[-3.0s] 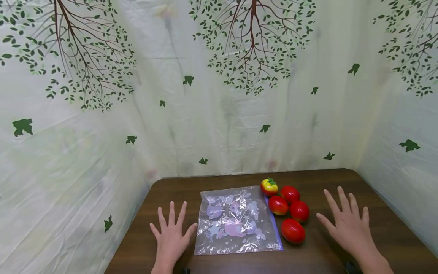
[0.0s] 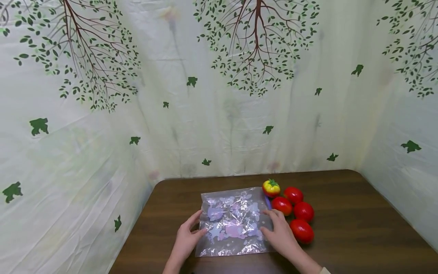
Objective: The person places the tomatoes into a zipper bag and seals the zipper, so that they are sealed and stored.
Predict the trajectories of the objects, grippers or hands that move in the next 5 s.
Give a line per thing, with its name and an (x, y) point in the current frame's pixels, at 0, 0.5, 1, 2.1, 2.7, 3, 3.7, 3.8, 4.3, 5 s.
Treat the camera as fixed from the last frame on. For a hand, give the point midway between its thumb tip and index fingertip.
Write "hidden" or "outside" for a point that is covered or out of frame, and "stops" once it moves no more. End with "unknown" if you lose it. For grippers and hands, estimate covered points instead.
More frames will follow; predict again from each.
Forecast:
left hand: (198, 219) (197, 221) (198, 223) (199, 228) (198, 228) (197, 228) (197, 220) (198, 217) (217, 201) (245, 195)
right hand: (255, 219) (256, 216) (258, 214) (258, 209) (259, 203) (258, 201) (260, 196) (259, 195) (259, 193) (258, 192)

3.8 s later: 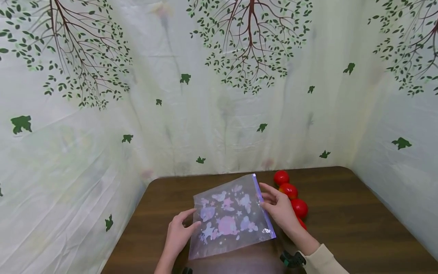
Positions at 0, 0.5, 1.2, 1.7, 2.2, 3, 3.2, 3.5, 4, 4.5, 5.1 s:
left hand: (192, 215) (211, 199) (240, 193) (250, 195) (248, 199) (245, 200) (245, 201) (242, 201) stops
right hand: (254, 193) (253, 191) (252, 189) (250, 190) (251, 190) (249, 193) (248, 193) (252, 193) (262, 183) (266, 174) (273, 171)

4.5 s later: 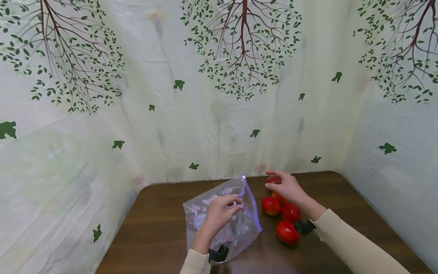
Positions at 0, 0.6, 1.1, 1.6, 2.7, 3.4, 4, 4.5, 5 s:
red tomato with yellow-green top: (274, 184) (274, 184) (274, 183) (275, 184) (279, 182) (281, 175) (276, 173) (270, 177) (262, 185)
left hand: (236, 206) (234, 206) (232, 207) (235, 203) (234, 201) (232, 200) (232, 197) stops
right hand: (259, 179) (266, 176) (265, 178) (267, 181) (273, 179) (273, 171) (268, 170) (263, 173) (256, 181)

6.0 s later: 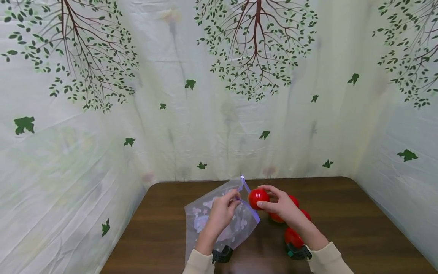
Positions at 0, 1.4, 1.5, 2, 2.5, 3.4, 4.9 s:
clear patterned zipper bag with purple seal: (220, 217) (229, 214) (229, 214) (227, 212) (229, 211) (230, 212) (226, 214)
red tomato with yellow-green top: (259, 199) (256, 201) (256, 201) (252, 202) (247, 204) (237, 213) (215, 213)
right hand: (251, 196) (248, 198) (248, 199) (249, 198) (248, 199) (265, 191) (280, 199)

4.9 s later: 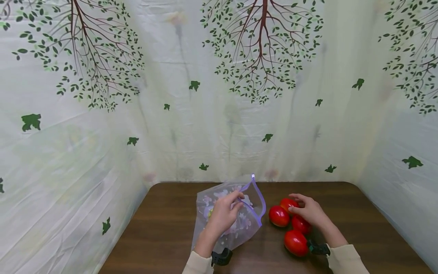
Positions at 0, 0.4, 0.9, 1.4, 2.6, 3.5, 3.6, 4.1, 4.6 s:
red tomato with yellow-green top: (289, 206) (290, 206) (290, 207) (293, 204) (293, 195) (290, 194) (289, 193) (287, 192) (279, 194)
right hand: (282, 203) (282, 205) (283, 206) (285, 202) (285, 193) (282, 192) (282, 191) (280, 190) (272, 192)

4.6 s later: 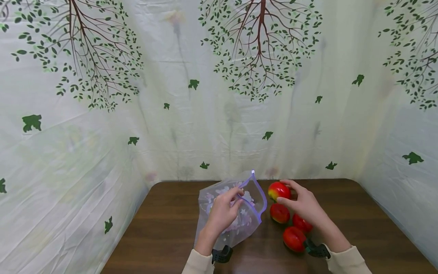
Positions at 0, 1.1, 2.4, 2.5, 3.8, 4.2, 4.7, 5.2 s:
red tomato with yellow-green top: (279, 192) (262, 201) (251, 206) (244, 211) (238, 211) stops
right hand: (272, 190) (255, 198) (253, 195) (254, 195) (258, 197) (263, 196) (268, 197) (269, 203)

